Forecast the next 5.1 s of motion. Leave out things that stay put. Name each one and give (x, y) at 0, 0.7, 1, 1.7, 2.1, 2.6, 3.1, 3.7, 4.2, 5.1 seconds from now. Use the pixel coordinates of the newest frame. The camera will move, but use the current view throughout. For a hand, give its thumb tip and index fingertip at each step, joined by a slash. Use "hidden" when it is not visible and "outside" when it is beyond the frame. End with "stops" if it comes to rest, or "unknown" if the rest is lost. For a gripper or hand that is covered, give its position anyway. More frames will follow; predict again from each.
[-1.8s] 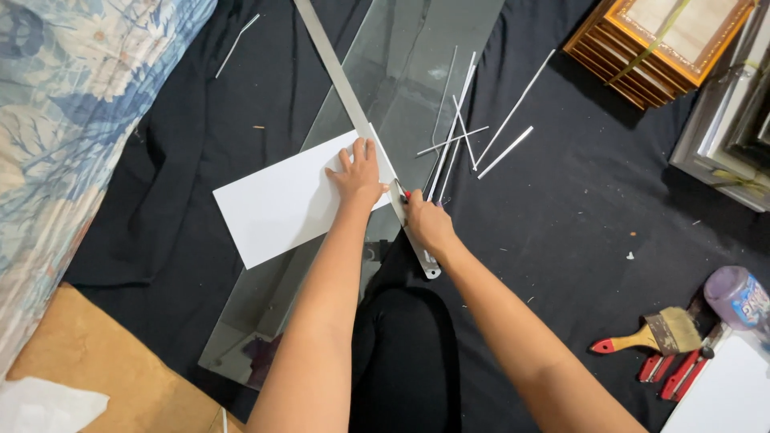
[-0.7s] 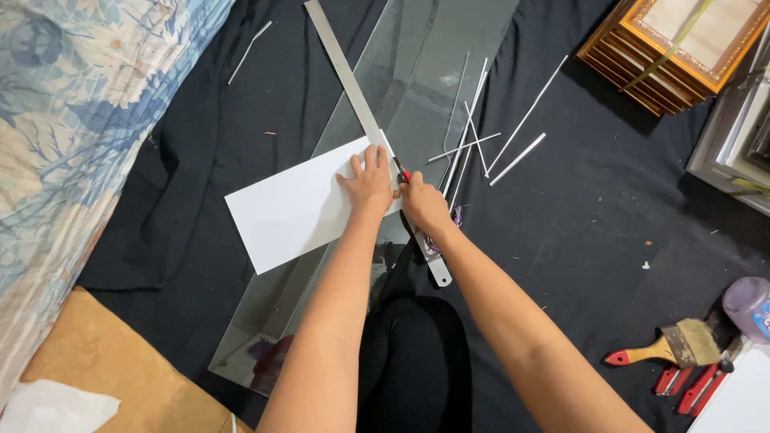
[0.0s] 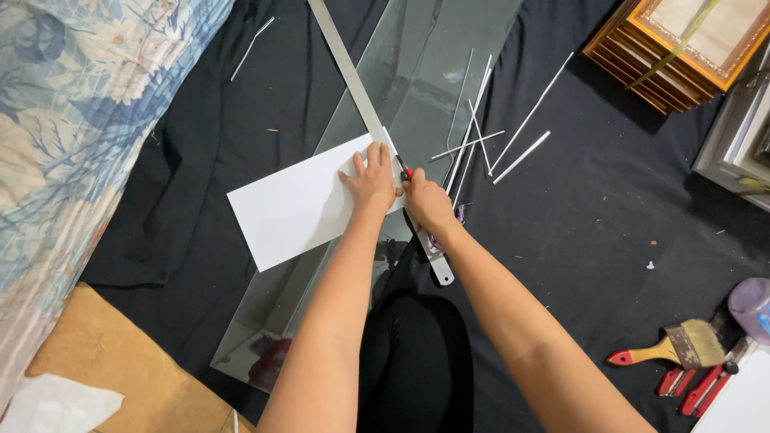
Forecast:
red utility knife with purple cord: (417, 191) (429, 214) (432, 221) (421, 195) (422, 194) (419, 191) (421, 199) (432, 222) (432, 220) (426, 199)
left hand: (397, 194)/(383, 148) (399, 193)/(383, 148) (399, 192)/(383, 149) (398, 192)/(383, 147) (398, 193)/(383, 148) (392, 196)/(383, 147) (397, 195)/(383, 147) (396, 194)/(391, 168) (409, 209)/(403, 181) (411, 209)/(404, 183)
right hand: (404, 183)/(415, 190) (416, 207)/(425, 210) (418, 216)/(427, 218) (407, 186)/(419, 195) (407, 184)/(418, 193) (406, 185)/(417, 188) (408, 191)/(418, 195) (420, 219)/(428, 219) (419, 215)/(427, 217) (411, 190)/(424, 197)

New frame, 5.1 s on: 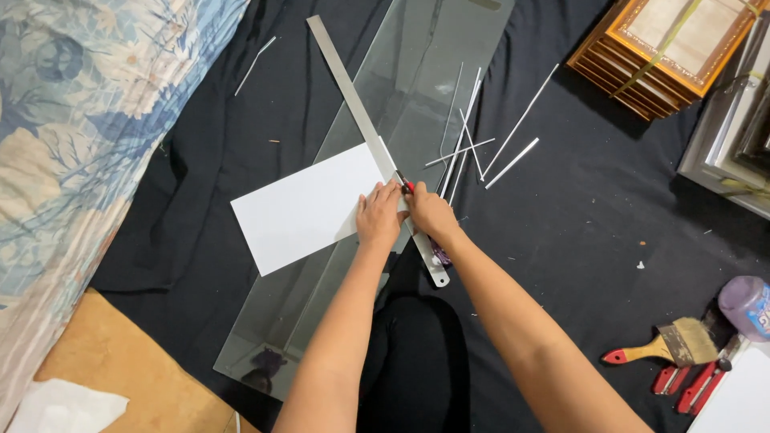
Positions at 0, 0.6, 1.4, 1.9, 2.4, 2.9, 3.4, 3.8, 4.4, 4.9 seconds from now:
red utility knife with purple cord: (421, 204) (418, 202) (422, 212) (422, 213) (431, 234) (433, 224) (427, 219) (431, 228) (435, 228) (427, 222)
right hand: (406, 196)/(418, 202) (404, 197)/(415, 200) (410, 204)/(420, 208) (410, 208)/(419, 210) (417, 229)/(424, 230) (416, 216)/(428, 222) (412, 212)/(423, 217) (417, 224)/(425, 225) (421, 221)/(431, 226) (412, 216)/(422, 220)

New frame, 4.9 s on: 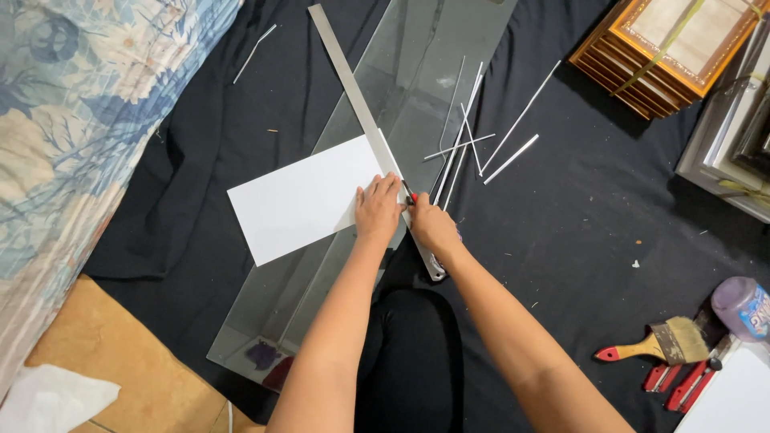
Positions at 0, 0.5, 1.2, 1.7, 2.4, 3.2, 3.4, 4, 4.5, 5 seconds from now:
white rectangular board: (316, 196) (317, 196) (315, 199) (312, 199) (312, 199) (312, 199) (312, 199) (312, 199) (322, 194) (495, 180)
long steel ruler: (377, 143) (377, 140) (377, 140) (376, 143) (377, 142) (375, 142) (380, 145) (438, 144) (453, 146) (453, 146)
red utility knife with purple cord: (425, 215) (430, 228) (440, 238) (438, 220) (438, 211) (462, 199) stops
thin white offcut strip: hidden hidden (402, 167) (420, 151) (425, 147) stops
left hand: (401, 206)/(397, 180) (402, 206)/(397, 179) (404, 206)/(398, 181) (402, 207)/(395, 180) (402, 206)/(394, 187) (363, 248)/(339, 228) stops
right hand: (411, 209)/(421, 213) (417, 223)/(426, 225) (424, 233)/(435, 236) (429, 213)/(437, 216) (428, 211)/(437, 210) (403, 220)/(423, 207) (417, 222)/(428, 214) (413, 197)/(421, 189) (397, 186)/(406, 186) (493, 259)/(511, 241)

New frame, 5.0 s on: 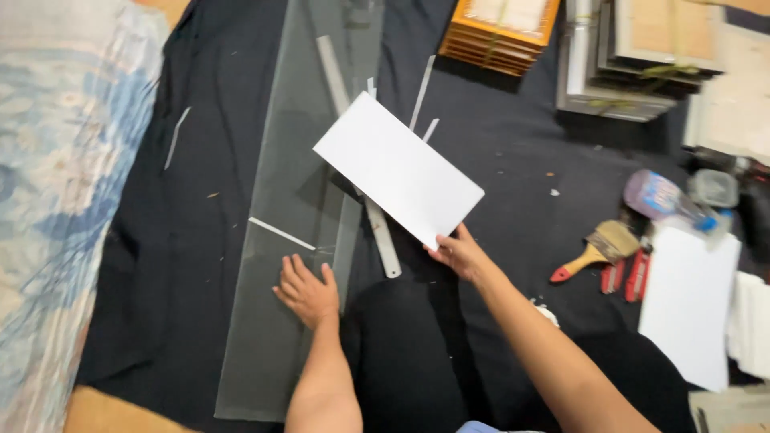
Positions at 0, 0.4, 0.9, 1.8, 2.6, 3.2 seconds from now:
white rectangular board: (399, 170) (480, 217) (503, 233) (530, 233) (598, 232) (556, 240)
left hand: (325, 268)/(294, 258) (328, 257)/(303, 245) (475, 289)/(461, 278) (464, 315)/(459, 307) (460, 302)/(456, 298) (464, 303)/(462, 301)
right hand: (436, 238)/(448, 218) (485, 282)/(484, 281) (499, 271)/(529, 261) (555, 266)/(560, 252) (589, 280)/(597, 276) (559, 285)/(566, 281)

